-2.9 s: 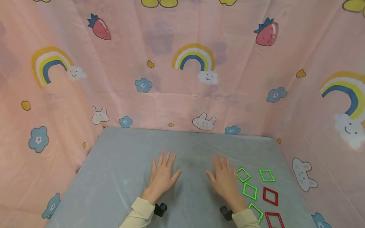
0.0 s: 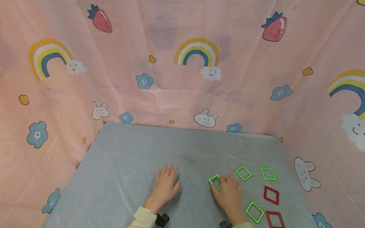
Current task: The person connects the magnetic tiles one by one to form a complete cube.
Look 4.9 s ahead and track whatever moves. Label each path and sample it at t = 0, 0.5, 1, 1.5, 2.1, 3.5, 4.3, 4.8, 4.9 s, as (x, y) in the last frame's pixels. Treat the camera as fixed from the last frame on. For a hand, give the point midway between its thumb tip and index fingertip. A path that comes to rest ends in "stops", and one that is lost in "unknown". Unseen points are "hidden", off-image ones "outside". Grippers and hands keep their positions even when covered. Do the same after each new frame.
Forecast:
green square magnetic tile: (216, 183) (203, 184) (195, 187) (192, 189) stops
left hand: (184, 173) (185, 175) (185, 176) (184, 176) (189, 187) (195, 191) stops
right hand: (220, 181) (208, 182) (200, 185) (197, 188) (204, 187) (248, 198) (257, 213) stops

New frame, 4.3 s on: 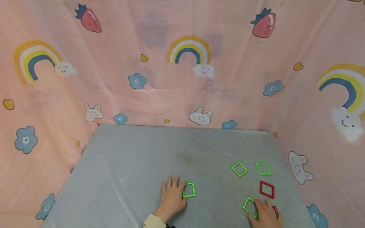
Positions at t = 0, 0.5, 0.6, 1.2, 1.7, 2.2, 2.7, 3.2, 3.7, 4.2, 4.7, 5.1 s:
green square magnetic tile: (252, 208) (251, 208) (251, 208) (241, 200) (227, 194) (218, 190) (210, 189) (199, 189) (193, 189) stops
left hand: (191, 189) (191, 189) (191, 189) (191, 189) (191, 190) (191, 191) (191, 192) (191, 192) (191, 192) (191, 191) (192, 190) (195, 182)
right hand: (254, 208) (254, 209) (254, 208) (246, 201) (232, 194) (223, 189) (216, 187) (204, 187) (198, 187) stops

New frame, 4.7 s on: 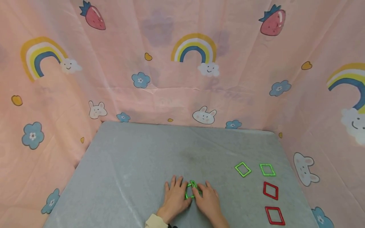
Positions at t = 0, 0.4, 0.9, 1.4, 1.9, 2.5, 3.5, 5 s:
red square magnetic tile: (275, 215) (275, 215) (275, 215) (275, 215) (275, 215) hidden (274, 215) (249, 200)
left hand: (194, 189) (199, 181) stops
right hand: (200, 186) (200, 185) (200, 185) (220, 184) (239, 187) (268, 200) (278, 219) (253, 199)

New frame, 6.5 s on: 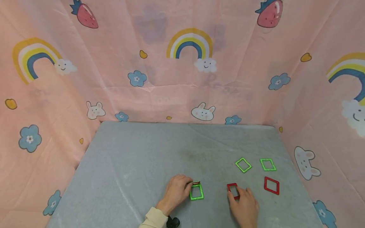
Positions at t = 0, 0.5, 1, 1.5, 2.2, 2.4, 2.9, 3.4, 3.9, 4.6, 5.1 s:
red square magnetic tile: (233, 191) (231, 191) (227, 190) (225, 189) (218, 188) (215, 187) (209, 187) (203, 188) (203, 188) (204, 190) (205, 191)
left hand: (198, 181) (198, 181) (198, 181) (198, 181) (198, 181) (198, 181) (198, 181) (198, 181) (198, 181) (205, 180) (208, 183)
right hand: (238, 190) (236, 189) (232, 188) (230, 187) (223, 185) (219, 184) (214, 183) (209, 184) (209, 184) (217, 185) (230, 184)

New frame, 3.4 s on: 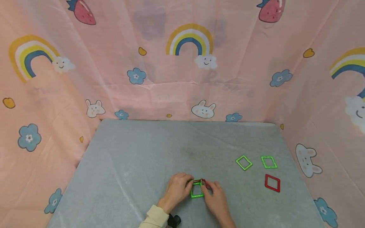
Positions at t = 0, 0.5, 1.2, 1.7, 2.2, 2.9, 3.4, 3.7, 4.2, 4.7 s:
left hand: (198, 179) (199, 179) (205, 178) (208, 181) (205, 181) (204, 180) (202, 180) stops
right hand: (210, 182) (209, 182) (217, 183) (230, 182) (253, 181) (267, 179) (267, 175) (271, 173) (273, 165) (275, 165)

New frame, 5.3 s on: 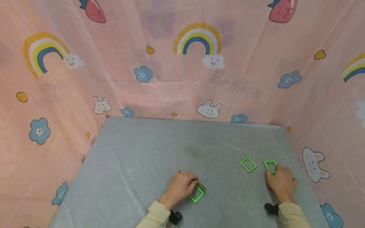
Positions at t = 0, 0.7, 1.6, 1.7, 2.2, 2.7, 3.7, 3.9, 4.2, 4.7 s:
green square magnetic tile: (271, 167) (268, 170) (261, 173) (259, 173) (252, 176) (243, 180) (235, 182) (232, 183) (229, 184) (225, 184)
right hand: (278, 170) (273, 173) (267, 174) (265, 175) (257, 177) (248, 180) (241, 183) (238, 183) (235, 185) (231, 185)

